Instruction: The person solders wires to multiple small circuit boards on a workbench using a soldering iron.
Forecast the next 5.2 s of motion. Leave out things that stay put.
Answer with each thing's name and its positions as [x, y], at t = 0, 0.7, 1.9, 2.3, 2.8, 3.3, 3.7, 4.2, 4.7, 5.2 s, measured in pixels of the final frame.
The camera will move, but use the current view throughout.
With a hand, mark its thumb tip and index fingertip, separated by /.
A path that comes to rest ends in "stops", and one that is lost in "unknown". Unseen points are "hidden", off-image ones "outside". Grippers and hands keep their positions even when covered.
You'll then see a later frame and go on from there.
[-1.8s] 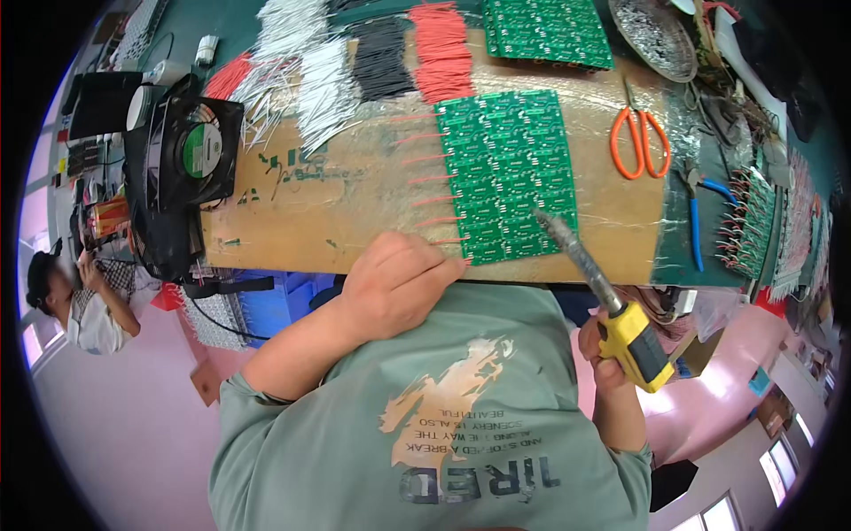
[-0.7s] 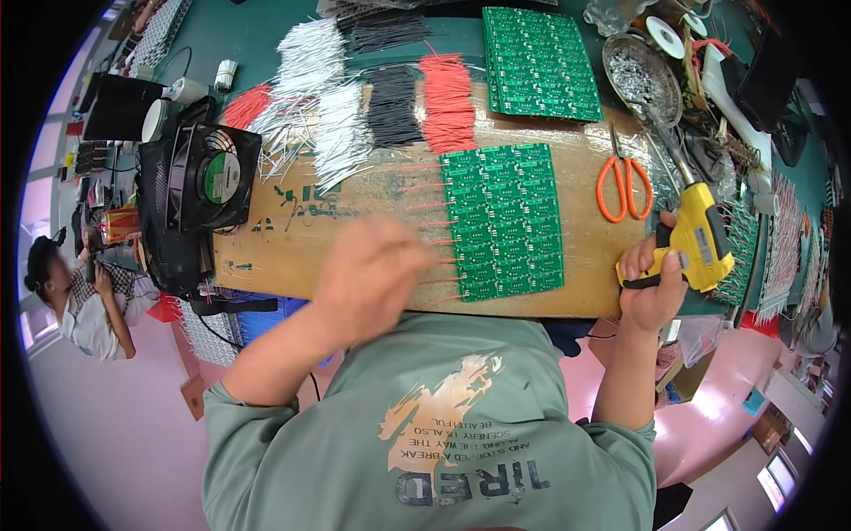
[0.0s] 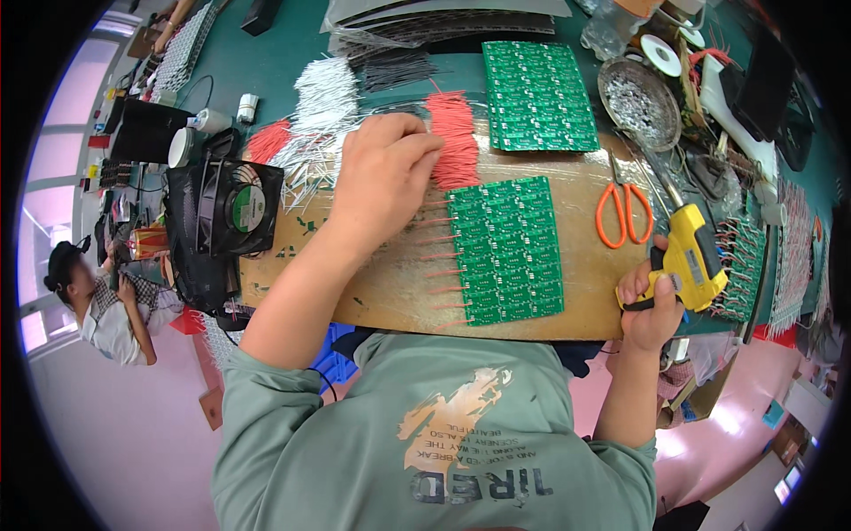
yellow soldering gun: [690, 247] [691, 250] [693, 253] [679, 271] [590, 342] [603, 316] [575, 318] [577, 309] [579, 309] [586, 305]
small bunch of black wires: hidden [399, 159] [416, 172] [446, 201] stops
left hand: [430, 155]/[434, 144] [394, 165]/[396, 150] [403, 176]/[411, 160] [428, 214]/[445, 195] stops
right hand: [662, 277]/[655, 237] [661, 281]/[654, 240] [669, 284]/[655, 241] [646, 304]/[645, 252] [539, 382]/[543, 367] [564, 360]/[562, 346] [531, 357]/[535, 350] [533, 349]/[537, 340] [530, 356]/[542, 329] [541, 346]/[544, 342]

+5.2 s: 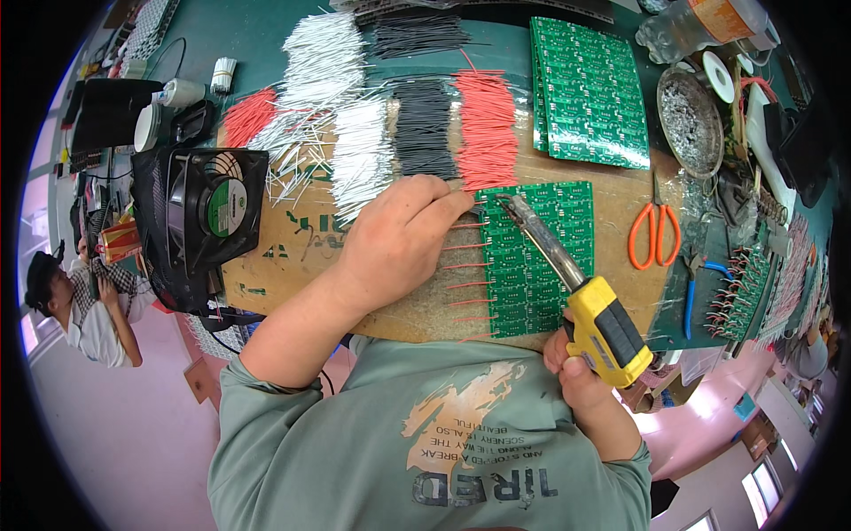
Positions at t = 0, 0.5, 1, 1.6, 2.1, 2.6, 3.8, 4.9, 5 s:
yellow soldering gun: [602, 320] [606, 330] [597, 340] [595, 334] [595, 332] [607, 333] [599, 356] stops
small bunch of black wires: [475, 204] [473, 205] [479, 224] [480, 222] [480, 223] [480, 223] [479, 242] stops
left hand: [448, 214]/[467, 198] [446, 215]/[467, 197] [443, 241]/[473, 223] [443, 238]/[473, 221] [444, 238]/[474, 221] [443, 238]/[475, 221] [445, 259]/[475, 241] stops
right hand: [554, 359]/[556, 351] [557, 381]/[562, 313] [556, 376]/[557, 375] [545, 379]/[553, 334] [546, 376]/[555, 334] [560, 383]/[562, 319] [558, 391]/[556, 380] [556, 386]/[557, 386] [558, 387]/[558, 387]

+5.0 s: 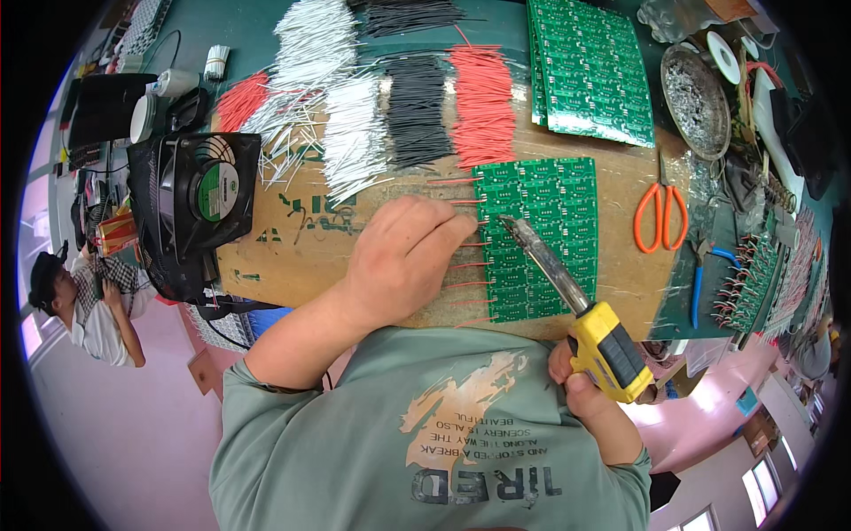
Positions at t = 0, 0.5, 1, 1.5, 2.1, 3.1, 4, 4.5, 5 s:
yellow soldering gun: [606, 342] [602, 338] [603, 339] [602, 352] [598, 351] [608, 353] [598, 365] stops
small bunch of black wires: [479, 222] [477, 221] [476, 220] [477, 239] [480, 241] [479, 240] [485, 260] stops
left hand: [442, 236]/[471, 221] [447, 234]/[471, 220] [446, 233]/[470, 219] [442, 251]/[470, 234] [444, 258]/[475, 239] [446, 258]/[475, 240] [451, 279]/[480, 260] stops

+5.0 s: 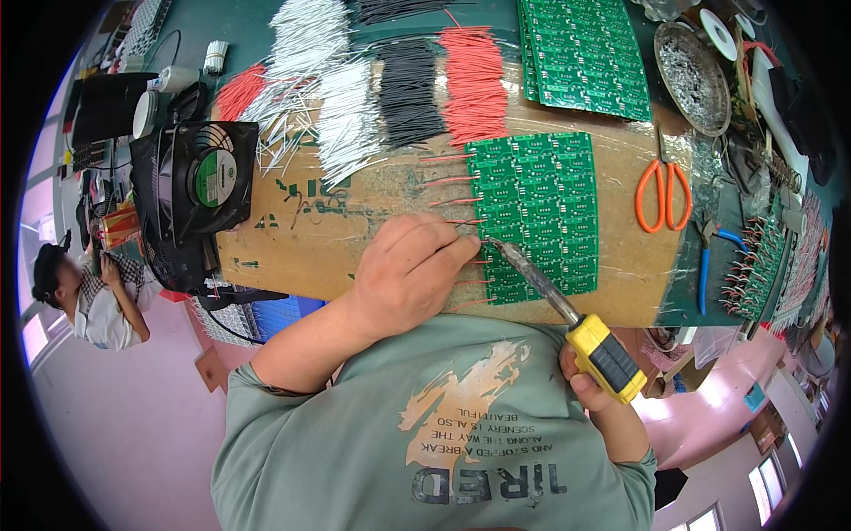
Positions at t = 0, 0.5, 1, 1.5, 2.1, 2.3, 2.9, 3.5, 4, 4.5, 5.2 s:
yellow soldering gun: [600, 349] [609, 351] [610, 351] [606, 362] [601, 358] [600, 358] [607, 362] [609, 367] [605, 372] stops
small bunch of black wires: [481, 240] [481, 241] [480, 241] [481, 264] [484, 261] [483, 261] [482, 260] [480, 262] [484, 282] stops
left hand: [450, 259]/[475, 241] [450, 259]/[474, 242] [450, 255]/[473, 241] [448, 277]/[475, 264] [450, 278]/[477, 262] [450, 277]/[476, 262] [449, 274]/[475, 261] [448, 273]/[473, 263] [454, 293]/[480, 284] stops
right hand: [557, 380]/[570, 374] [565, 379]/[570, 372] [567, 381]/[570, 374] [571, 390]/[578, 384] [564, 387]/[574, 384] [563, 387]/[572, 384] [564, 391]/[571, 383] [568, 395]/[574, 386] [568, 401]/[578, 392] [564, 399]/[570, 381] [567, 398]/[574, 389]

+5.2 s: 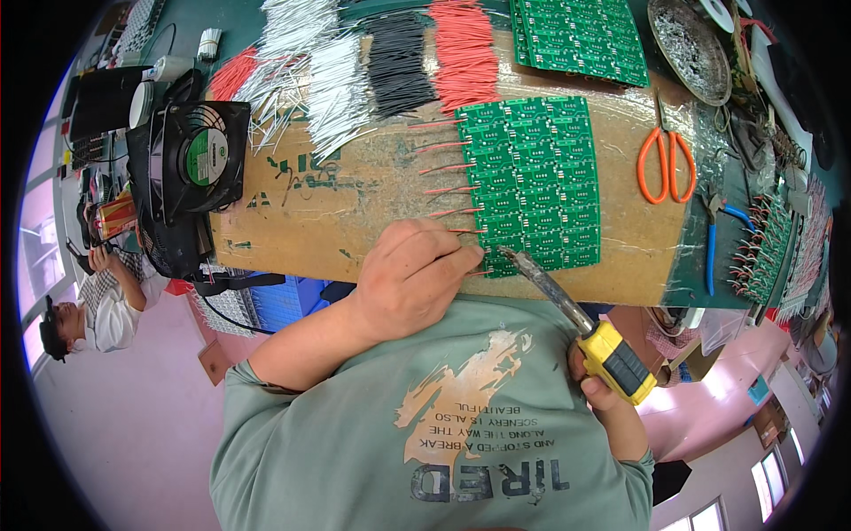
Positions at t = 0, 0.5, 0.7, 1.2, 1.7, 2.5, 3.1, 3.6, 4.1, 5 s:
yellow soldering gun: [612, 354] [612, 356] [615, 360] [608, 362] [604, 360] [688, 320] [756, 225] [729, 232] stops
small bunch of white wires: hidden hidden hidden hidden hidden hidden hidden [332, 115] [341, 105] [346, 141]
left hand: [452, 265]/[477, 250] [452, 262]/[475, 251] [453, 274]/[474, 267] [460, 274]/[474, 268] [459, 275]/[476, 268] [457, 272]/[472, 269] [409, 203]/[414, 186] [325, 95]/[327, 78] [326, 100]/[326, 98] [330, 161]/[329, 149]
right hand: [573, 381]/[579, 373] [573, 382]/[581, 375] [576, 387]/[585, 378] [572, 390]/[583, 381] [569, 389]/[578, 374] [649, 354]/[651, 283] [728, 248]/[719, 200] [700, 263]/[689, 208] [690, 258]/[680, 203] [692, 260]/[682, 203]

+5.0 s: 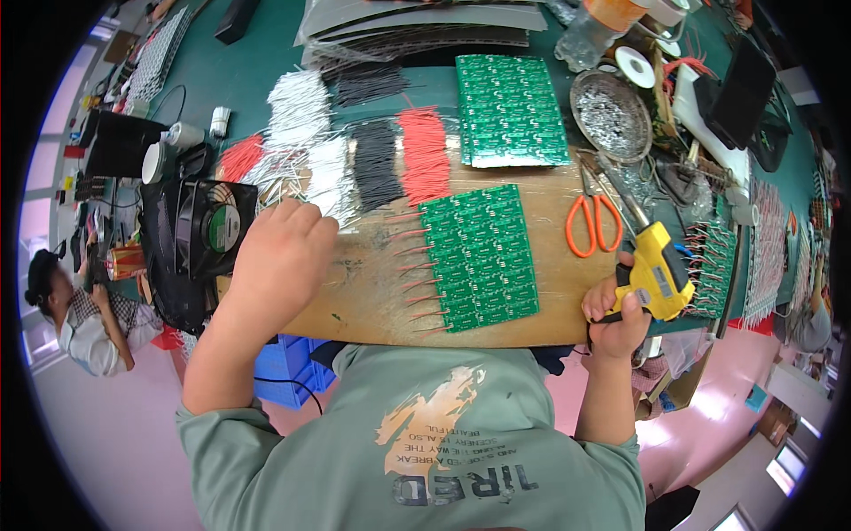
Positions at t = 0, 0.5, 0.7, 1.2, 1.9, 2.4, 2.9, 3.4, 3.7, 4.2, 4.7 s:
yellow soldering gun: [658, 263] [661, 264] [661, 265] [659, 271] [555, 315] [552, 308] [550, 305] [560, 301] [558, 301] [555, 321] [553, 320]
small bunch of white wires: [336, 227] [319, 242] [321, 241] [404, 238] [423, 214] [424, 215] [425, 215] [425, 214] [424, 214] [428, 229] [430, 229]
left hand: [323, 242]/[323, 232] [320, 292]/[315, 282] [325, 293]/[320, 282] [371, 262]/[391, 241] [407, 225]/[415, 210] [404, 231]/[417, 216] [408, 227]/[418, 214] [408, 227]/[418, 214] [408, 227]/[416, 214] [408, 244]/[422, 230] [407, 245]/[423, 231]
right hand: [628, 296]/[617, 251] [632, 298]/[620, 252] [631, 298]/[620, 251] [629, 306]/[618, 257] [527, 369]/[519, 352] [511, 359]/[514, 319] [510, 356]/[515, 318] [518, 350]/[518, 298] [523, 350]/[519, 296] [522, 366]/[522, 357] [518, 369]/[517, 325]

